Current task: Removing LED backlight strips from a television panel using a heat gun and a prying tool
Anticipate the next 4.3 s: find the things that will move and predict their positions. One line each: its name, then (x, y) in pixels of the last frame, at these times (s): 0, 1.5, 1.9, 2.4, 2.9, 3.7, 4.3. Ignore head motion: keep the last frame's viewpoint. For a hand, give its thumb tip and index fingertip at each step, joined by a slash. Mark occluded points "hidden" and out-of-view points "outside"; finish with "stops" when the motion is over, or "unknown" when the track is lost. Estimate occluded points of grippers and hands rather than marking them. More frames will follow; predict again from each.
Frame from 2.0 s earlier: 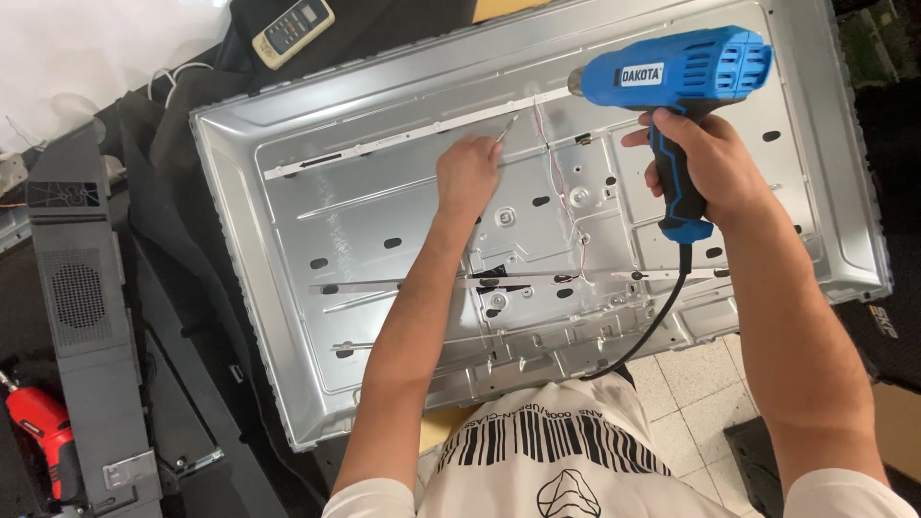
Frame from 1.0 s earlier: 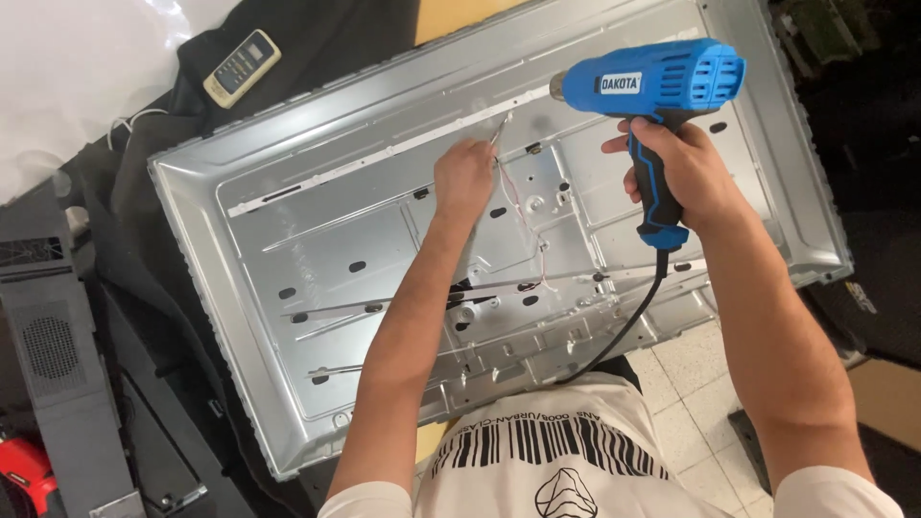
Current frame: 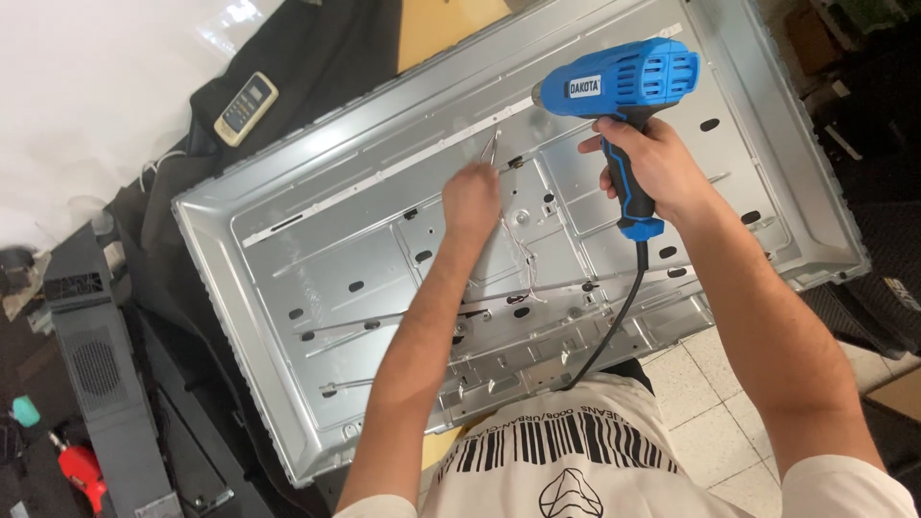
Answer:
thin metal prying tool: (491, 150) (485, 150) (489, 148) (492, 134) (494, 129) (502, 145) (493, 147)
left hand: (492, 172)/(490, 184) (473, 169)/(471, 178) (478, 167)/(478, 174) (479, 161)/(482, 165) (479, 158)/(483, 160) (501, 166)/(501, 178) (488, 176)/(489, 173)

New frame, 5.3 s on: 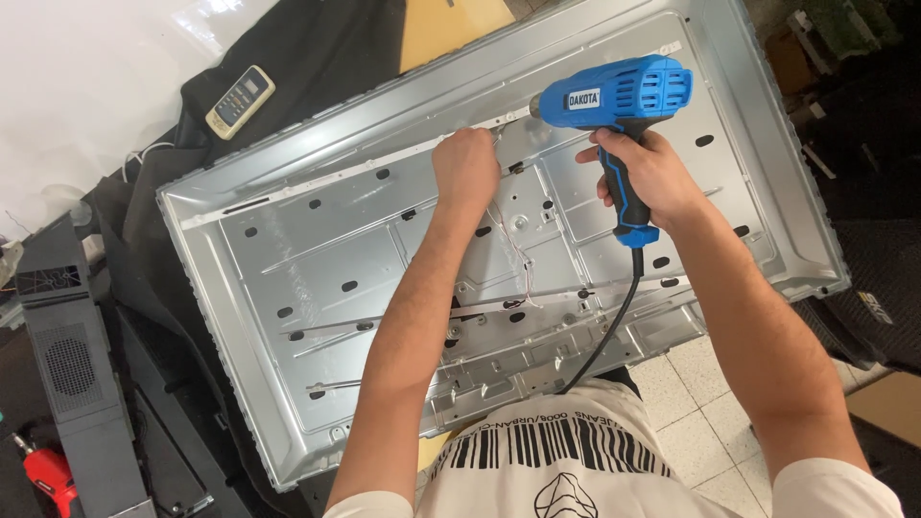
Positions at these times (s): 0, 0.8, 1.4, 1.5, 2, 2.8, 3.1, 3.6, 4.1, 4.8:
blue Dakota heat gun: (620, 115) (729, 120) (744, 107) (738, 102) (718, 90) (704, 91) (711, 91) (707, 88) stops
thin metal prying tool: (498, 129) (564, 116) (555, 116) (557, 112) (558, 122) (559, 120) (571, 122) (565, 104) (568, 99) (572, 96)
long white LED strip: (435, 144) (458, 139) (458, 139) (459, 137) (457, 142) (457, 142) (457, 142) (458, 138) stops
left hand: (477, 160)/(482, 162) (539, 148)/(540, 155) (543, 136)/(541, 151) (544, 137)/(544, 150) (538, 158)/(542, 140) (541, 148)/(545, 139) (565, 155)/(565, 144) (542, 134)/(547, 145) (545, 126)/(553, 136) (546, 121)/(553, 128)
right hand: (598, 131)/(588, 144) (711, 132)/(686, 137) (725, 120)/(700, 126) (720, 116)/(696, 124) (697, 104)/(680, 117) (685, 102)/(668, 115) (690, 104)/(674, 118) (686, 101)/(671, 115) stops

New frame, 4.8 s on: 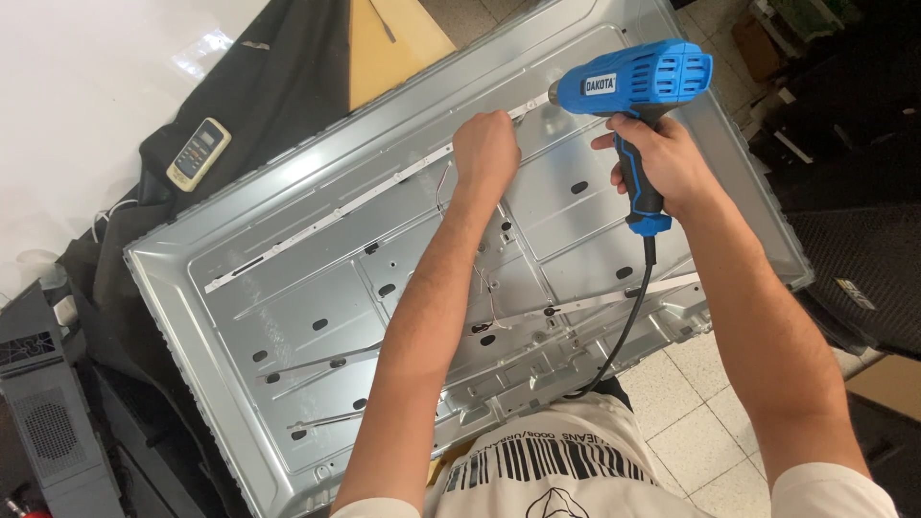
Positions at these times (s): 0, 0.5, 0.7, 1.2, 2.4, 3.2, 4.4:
blue Dakota heat gun: (633, 102) (635, 104) (639, 104) (657, 101) (810, 93) (731, 72) (733, 69)
thin metal prying tool: (517, 119) (517, 118) hidden hidden (559, 107) (573, 103) (579, 83)
left hand: (494, 145)/(502, 151) (494, 137)/(503, 146) (494, 135)/(501, 141) (492, 134)/(499, 136) (536, 136)/(541, 144) (564, 126)/(563, 132) (563, 94)/(568, 109)
right hand: (613, 117)/(605, 130) (616, 117)/(607, 129) (619, 119)/(610, 130) (638, 116)/(626, 128) (783, 123)/(758, 114) (706, 97)/(693, 98) (704, 88)/(691, 94)

